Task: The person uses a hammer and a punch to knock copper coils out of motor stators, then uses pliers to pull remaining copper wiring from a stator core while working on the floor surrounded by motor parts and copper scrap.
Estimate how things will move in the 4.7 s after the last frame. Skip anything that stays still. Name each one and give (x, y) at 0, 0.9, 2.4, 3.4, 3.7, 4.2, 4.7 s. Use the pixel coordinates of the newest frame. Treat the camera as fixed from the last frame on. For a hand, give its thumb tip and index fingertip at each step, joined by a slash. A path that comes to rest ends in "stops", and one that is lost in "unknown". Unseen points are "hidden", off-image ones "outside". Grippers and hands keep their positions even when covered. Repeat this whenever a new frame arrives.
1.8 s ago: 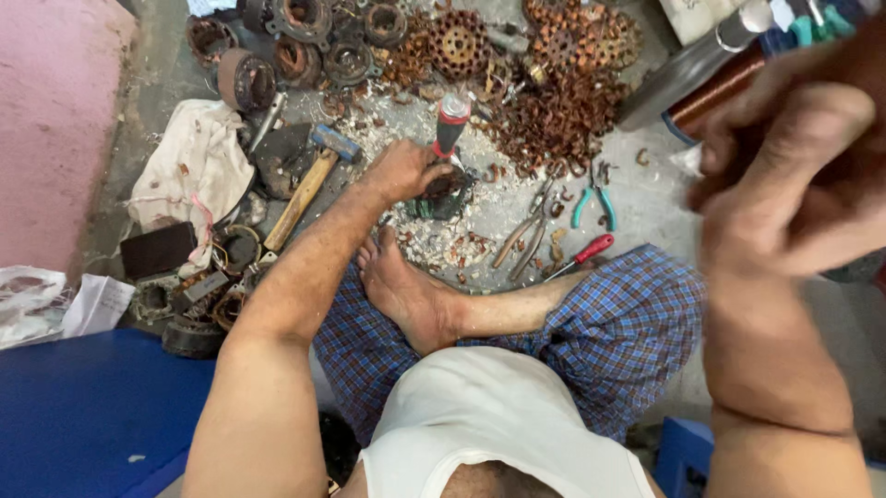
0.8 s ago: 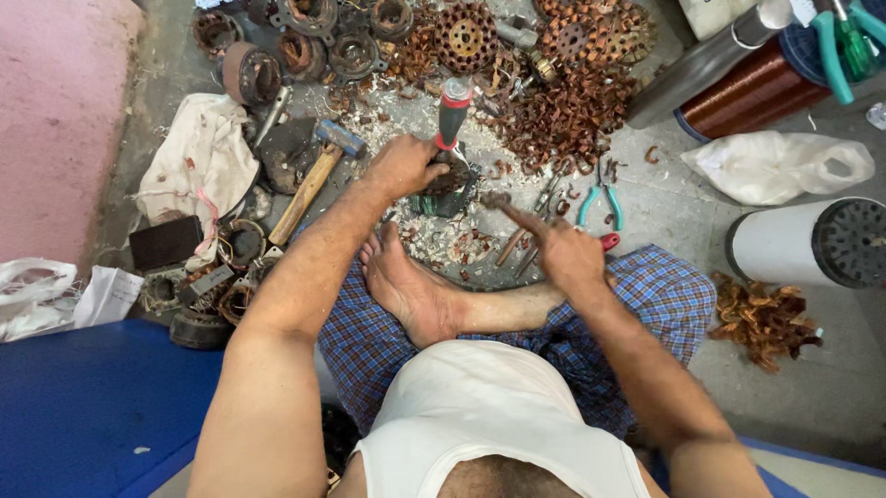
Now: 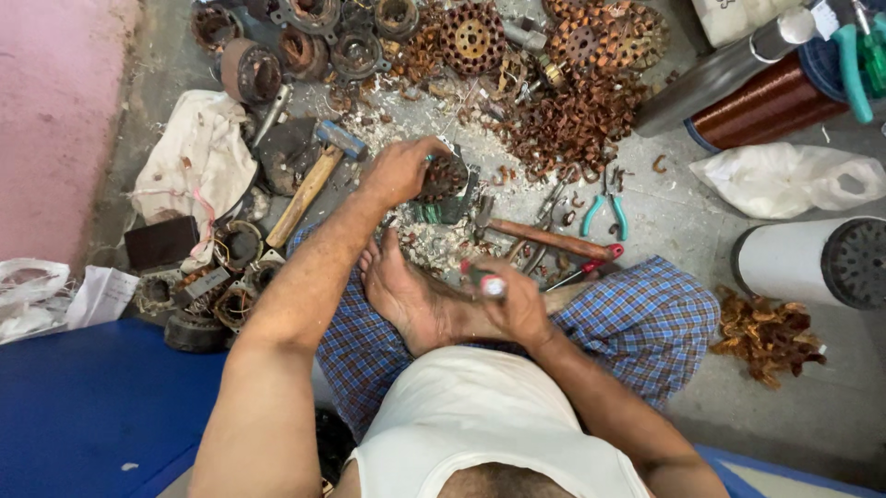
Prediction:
hammer with reddish-brown wooden handle: (540, 235) (540, 235) (540, 235) (660, 69) (531, 142) (737, 81) (548, 229)
large red and black screwdriver punch: (479, 277) (509, 172) (441, 121) (444, 130) (453, 150) (447, 129) (444, 124)
left hand: (423, 164)/(445, 148) (423, 169)/(436, 143) (453, 165)/(431, 152) (452, 166)/(433, 164) (455, 167)/(446, 154) (455, 166)/(431, 165) (451, 171)/(444, 153)
right hand: (474, 279)/(478, 259) (504, 181)/(523, 150) (485, 195)/(482, 167) (627, 98)/(611, 56) (596, 149)/(544, 121) (677, 129)/(705, 75) (551, 242)/(541, 215)

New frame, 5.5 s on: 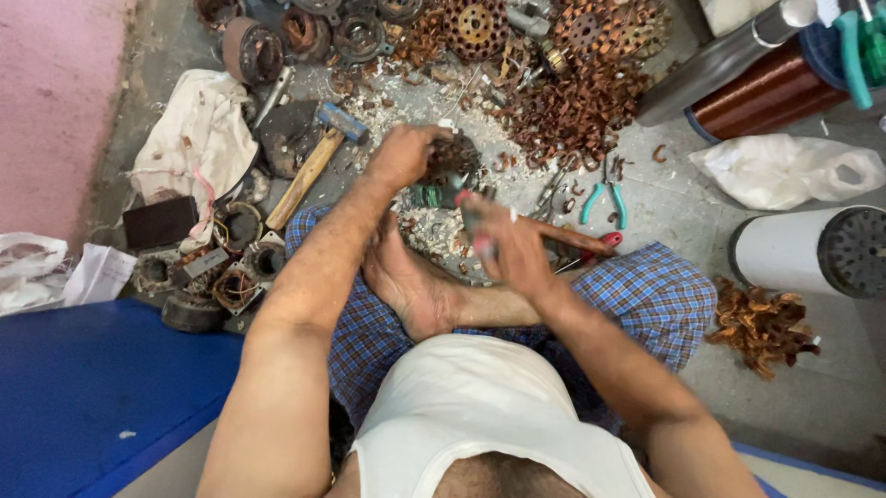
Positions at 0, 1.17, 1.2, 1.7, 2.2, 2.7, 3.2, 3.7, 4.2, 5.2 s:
hammer with reddish-brown wooden handle: (545, 230) (545, 230) (545, 230) (545, 230) (545, 230) (535, 231) (578, 104) (567, 137) (596, 104) (576, 231)
large red and black screwdriver punch: (472, 219) (507, 147) (505, 146) (481, 119) (457, 108) (457, 106) (463, 104) (458, 110) (465, 108) (485, 169)
left hand: (431, 152)/(449, 137) (429, 165)/(442, 148) (429, 166)/(442, 148) (445, 163)/(453, 146) (459, 154)/(445, 146) (459, 152)/(444, 142) (458, 154)/(448, 146) (458, 153)/(437, 147) (458, 157)/(446, 144) (435, 161)/(454, 150)
right hand: (471, 229)/(469, 209) (502, 157)/(531, 120) (499, 155)/(529, 116) (465, 128)/(486, 88) (498, 184)/(498, 156) (550, 239)/(536, 214) (583, 143)/(598, 70) (611, 155)/(585, 108) (605, 176)/(611, 140) (471, 174)/(491, 147)

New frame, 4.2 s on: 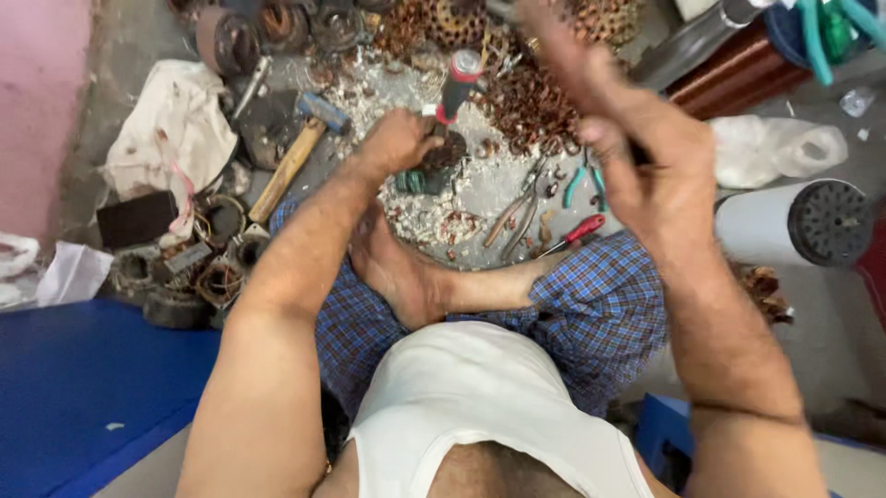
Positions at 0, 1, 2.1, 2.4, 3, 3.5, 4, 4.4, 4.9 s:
hammer with reddish-brown wooden handle: (574, 62) (561, 198) (561, 198) (561, 198) (561, 198) (561, 198) (525, 201) (532, 135) (694, 20)
large red and black screwdriver punch: (453, 97) (473, 154) (476, 196) (493, 164) (481, 121) (454, 108) (444, 107) (445, 97) (447, 106)
left hand: (448, 146)/(435, 134) (425, 151)/(443, 139) (423, 142)/(426, 126) (408, 158)/(427, 137) (410, 159)/(432, 143) (449, 152)/(434, 149) (448, 151)/(416, 151) (450, 146)/(424, 140) (446, 152)/(420, 149)
right hand: (588, 148)/(592, 109) (461, 159)/(479, 132) (471, 207)/(485, 181) (489, 172)/(507, 148) (471, 133)/(500, 97) (451, 129)/(476, 74) (534, 204)/(534, 196) (550, 168)/(540, 154) (576, 112)/(580, 44)

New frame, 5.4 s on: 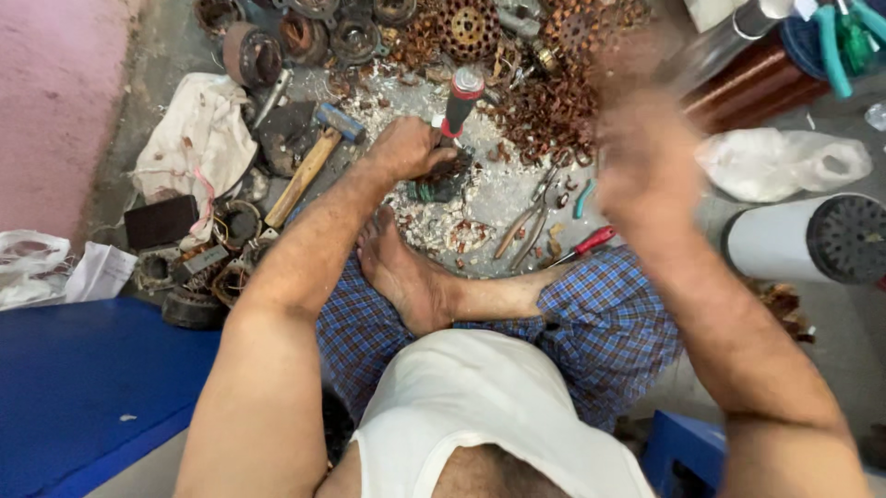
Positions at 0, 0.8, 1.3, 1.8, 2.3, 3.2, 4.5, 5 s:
hammer with reddish-brown wooden handle: (630, 62) (520, 219) (535, 221) (535, 221) (535, 221) (535, 221) (508, 111) (512, 88)
large red and black screwdriver punch: (457, 112) (452, 114) (469, 194) (480, 206) (481, 195) (463, 119) (450, 120) (453, 113)
left hand: (451, 160)/(419, 165) (448, 166)/(428, 154) (427, 160)/(451, 145) (435, 163)/(446, 142) (418, 164)/(430, 141) (434, 163)/(445, 148) (449, 157)/(433, 155) (448, 156)/(425, 156)
right hand: (593, 120)/(584, 92) (497, 210)/(513, 170) (451, 193)/(465, 180) (467, 214)/(484, 192) (470, 201)/(486, 181) (448, 126)/(467, 94) (542, 159)/(546, 97) (563, 139)/(534, 84)

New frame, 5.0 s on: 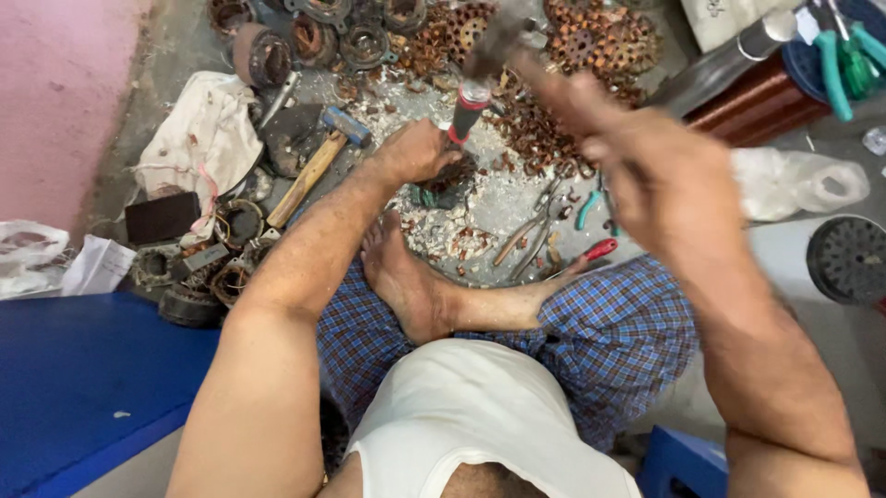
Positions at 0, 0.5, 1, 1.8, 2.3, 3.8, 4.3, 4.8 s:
hammer with reddish-brown wooden handle: (554, 90) (698, 61) (532, 226) (542, 213) stops
large red and black screwdriver punch: (465, 116) (459, 120) (458, 122) (495, 239) (483, 204) (487, 123) (461, 129) (469, 123)
left hand: (458, 159)/(435, 158) (455, 166)/(431, 157) (450, 167)/(431, 158) (430, 152)/(458, 139) (435, 153)/(440, 142) (438, 167)/(462, 151) (468, 168)/(470, 166) (466, 165)/(438, 166)
right hand: (587, 145)/(563, 88) (670, 130)/(688, 69) (520, 223)/(529, 197) (481, 255)/(502, 233) (472, 213)/(487, 193) (467, 128)/(498, 92) (445, 141)/(463, 102) (552, 231)/(545, 209)

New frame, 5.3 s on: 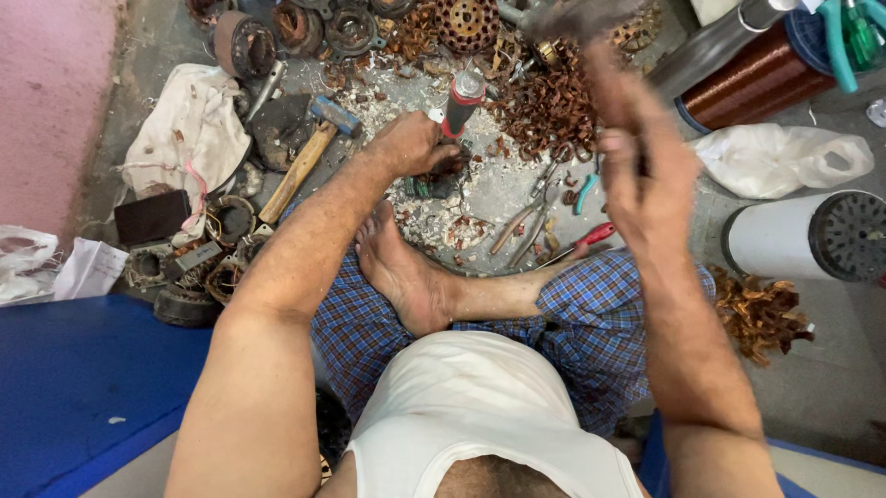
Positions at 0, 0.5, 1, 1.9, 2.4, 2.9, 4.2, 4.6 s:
hammer with reddish-brown wooden handle: (609, 90) (758, 77) (529, 119) (537, 172) (518, 200) stops
large red and black screwdriver punch: (458, 112) (459, 108) (450, 109) (451, 100) (460, 107) (484, 217) (495, 123) (490, 118)
left hand: (456, 154)/(423, 156) (452, 151)/(427, 153) (450, 149)/(425, 145) (450, 155)/(429, 143) (420, 155)/(428, 146) (419, 147)/(450, 140) (414, 154)/(430, 133) (415, 154)/(434, 131)
right hand: (609, 132)/(620, 91) (608, 133)/(595, 118) (549, 156)/(544, 100) (538, 186)/(531, 168) (450, 139)/(485, 75) (469, 229)/(483, 204) (482, 130)/(504, 99) (476, 127)/(497, 97)

